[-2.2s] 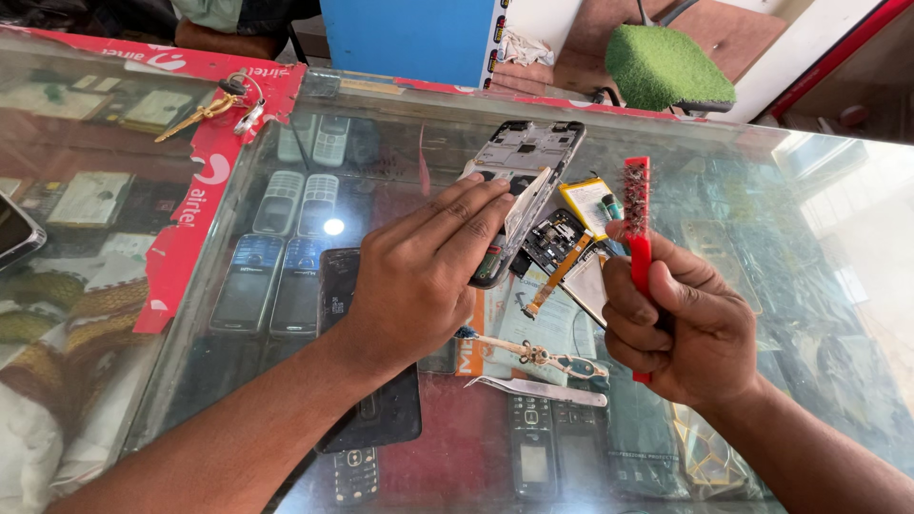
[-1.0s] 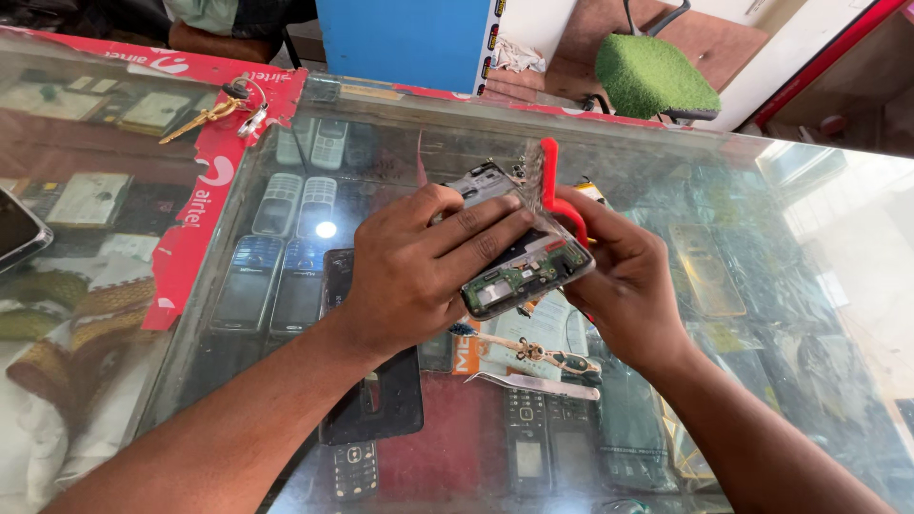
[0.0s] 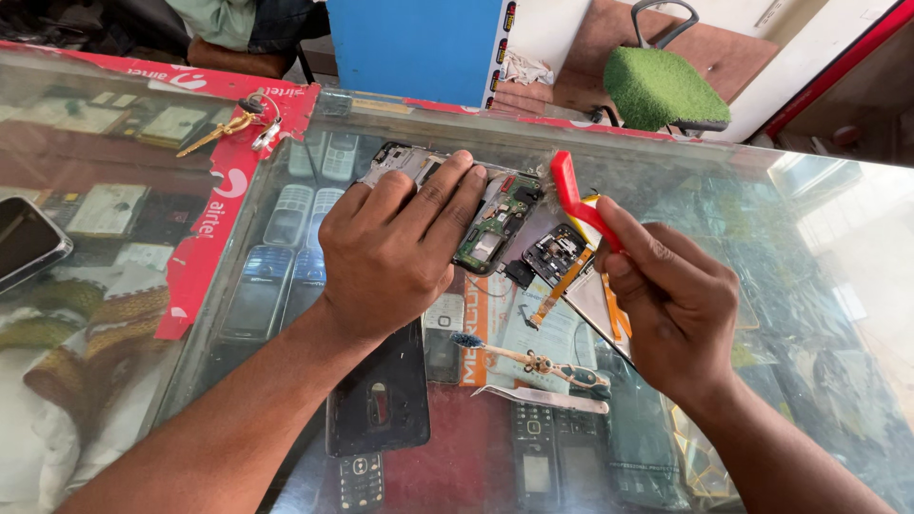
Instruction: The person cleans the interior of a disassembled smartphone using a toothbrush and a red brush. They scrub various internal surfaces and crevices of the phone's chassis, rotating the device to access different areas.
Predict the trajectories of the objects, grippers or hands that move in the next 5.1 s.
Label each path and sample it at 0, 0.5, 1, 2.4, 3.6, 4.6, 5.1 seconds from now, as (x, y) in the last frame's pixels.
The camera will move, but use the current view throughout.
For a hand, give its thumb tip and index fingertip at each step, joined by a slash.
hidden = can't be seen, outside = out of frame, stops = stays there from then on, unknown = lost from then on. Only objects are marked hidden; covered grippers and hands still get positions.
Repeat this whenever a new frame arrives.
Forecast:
disassembled smartphone chassis: (450, 204) (454, 203) (450, 204) (457, 206) (456, 208) (472, 221) (466, 213)
red cleaning brush: (600, 226) (531, 292) (590, 229) (598, 215) (581, 238) (608, 236) (616, 231)
left hand: (447, 204)/(473, 168) (437, 218)/(467, 160) (449, 205)/(473, 165) (441, 225)/(469, 168) (445, 229)/(475, 165) (457, 243)/(493, 180) (477, 226)/(494, 177)
right hand: (593, 258)/(590, 201) (563, 322)/(539, 280) (596, 270)/(592, 220) (594, 259)/(593, 207) (590, 275)/(587, 225) (612, 274)/(615, 221) (622, 267)/(631, 211)

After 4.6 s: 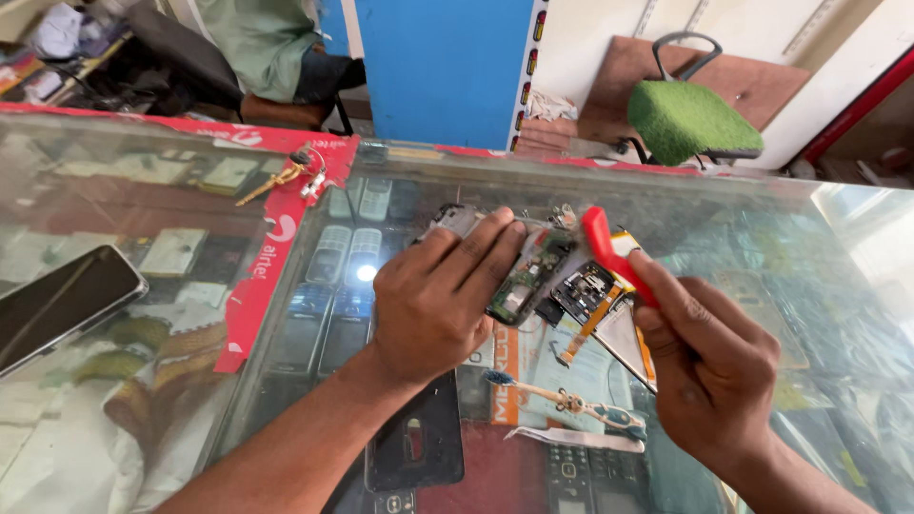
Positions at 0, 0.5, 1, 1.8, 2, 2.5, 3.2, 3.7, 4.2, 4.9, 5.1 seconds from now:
disassembled smartphone chassis: (496, 257) (490, 251) (488, 247) (488, 246) (489, 247) (490, 244) (497, 249) (501, 246) (510, 240) (515, 239) (507, 239)
red cleaning brush: (628, 271) (635, 267) (624, 271) (625, 265) (625, 262) (606, 281) (655, 258) (653, 286) (633, 285) (613, 295) (587, 335)
left hand: (481, 278)/(515, 220) (500, 263)/(516, 217) (479, 264)/(514, 213) (480, 264)/(512, 213) (479, 266)/(508, 212) (479, 264)/(509, 210) (517, 261)/(528, 220) (529, 267)/(532, 221) (531, 295)/(536, 226) stops
right hand: (633, 307)/(634, 257) (643, 302)/(650, 248) (633, 311)/(629, 268) (627, 312)/(619, 266) (630, 307)/(624, 262) (629, 315)/(611, 268) (680, 287)/(666, 235) (667, 304)/(649, 260) (649, 303)/(634, 261) (631, 321)/(620, 280) (621, 347)/(611, 305)

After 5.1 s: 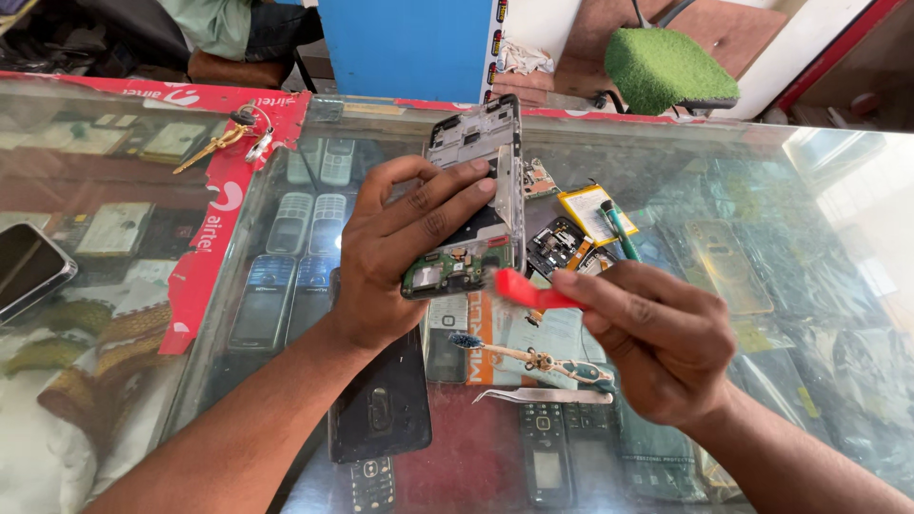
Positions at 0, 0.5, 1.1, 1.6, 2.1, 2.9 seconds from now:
red cleaning brush: (557, 300) (589, 237) (576, 274) (580, 263) (582, 253) (575, 278)
right hand: (592, 311)/(581, 267) (605, 270)/(597, 223) (602, 277)/(592, 232) stops

